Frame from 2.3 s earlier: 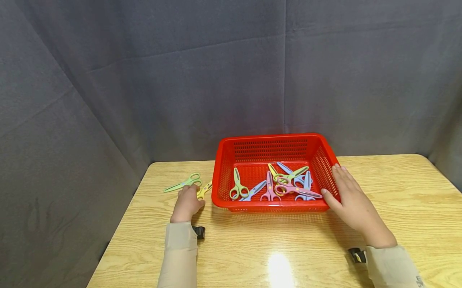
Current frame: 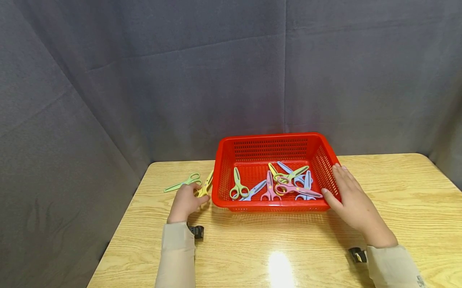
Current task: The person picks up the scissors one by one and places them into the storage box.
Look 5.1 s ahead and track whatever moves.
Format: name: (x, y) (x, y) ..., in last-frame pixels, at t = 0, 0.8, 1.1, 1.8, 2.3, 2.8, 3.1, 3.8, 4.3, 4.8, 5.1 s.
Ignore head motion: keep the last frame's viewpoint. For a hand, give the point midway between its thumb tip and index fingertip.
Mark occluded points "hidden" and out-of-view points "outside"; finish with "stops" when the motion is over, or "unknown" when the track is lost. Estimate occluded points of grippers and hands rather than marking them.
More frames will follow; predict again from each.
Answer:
yellow scissors: (206, 185) (203, 176) (202, 174) (203, 167) (209, 165) (220, 167) (227, 169) (241, 172) (248, 173) stops
left hand: (208, 189) (207, 181) (206, 179) (207, 174) (212, 172) (223, 174) (229, 175) (241, 178) (247, 180) stops

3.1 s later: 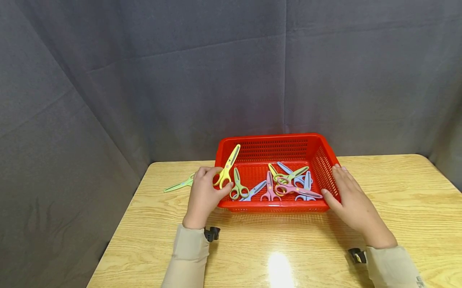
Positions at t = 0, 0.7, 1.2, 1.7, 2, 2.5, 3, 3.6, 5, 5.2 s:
yellow scissors: (227, 169) (241, 172) (248, 174) (250, 173) (251, 175) (250, 179) (250, 183) stops
left hand: (229, 175) (241, 179) (247, 180) (248, 180) (249, 183) (248, 187) (248, 189) (247, 189) (247, 188) (248, 183)

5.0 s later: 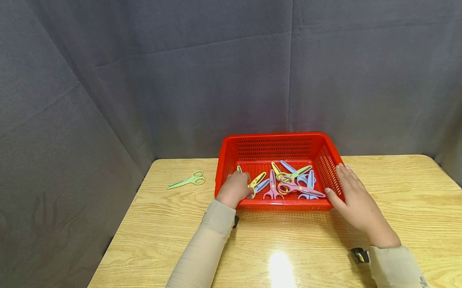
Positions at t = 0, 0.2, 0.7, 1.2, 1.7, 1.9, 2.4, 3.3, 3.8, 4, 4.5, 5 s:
left hand: (250, 187) (251, 181) (252, 168) (243, 159) (236, 159) (232, 160) (215, 163) (206, 173) (206, 178) (207, 179) (205, 183) (205, 187)

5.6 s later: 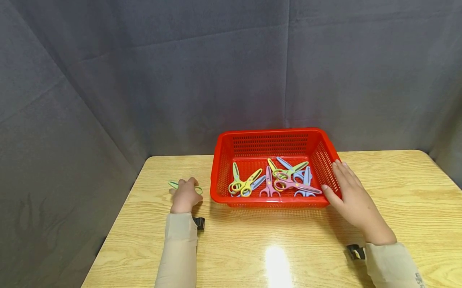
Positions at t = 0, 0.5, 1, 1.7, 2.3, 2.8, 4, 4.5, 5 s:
light green scissors: (186, 189) (185, 190) (185, 188) (187, 185) (189, 180) (191, 174) (203, 163) (217, 163) (229, 165)
left hand: (202, 189) (202, 191) (201, 188) (203, 182) (204, 175) (205, 172) (218, 164) (231, 167) (242, 171)

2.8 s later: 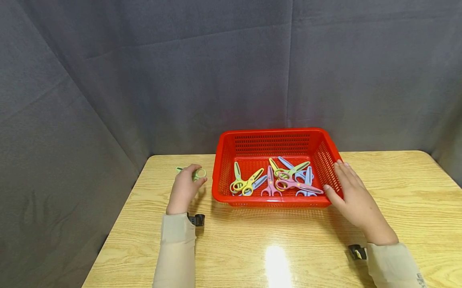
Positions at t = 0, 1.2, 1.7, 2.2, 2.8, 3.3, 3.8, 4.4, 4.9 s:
light green scissors: (193, 174) (205, 163) (219, 162) (231, 164) (243, 166) (248, 170) (250, 175) stops
left hand: (207, 171) (220, 164) (233, 167) (243, 170) (254, 172) (259, 175) (258, 181) (249, 178) unknown

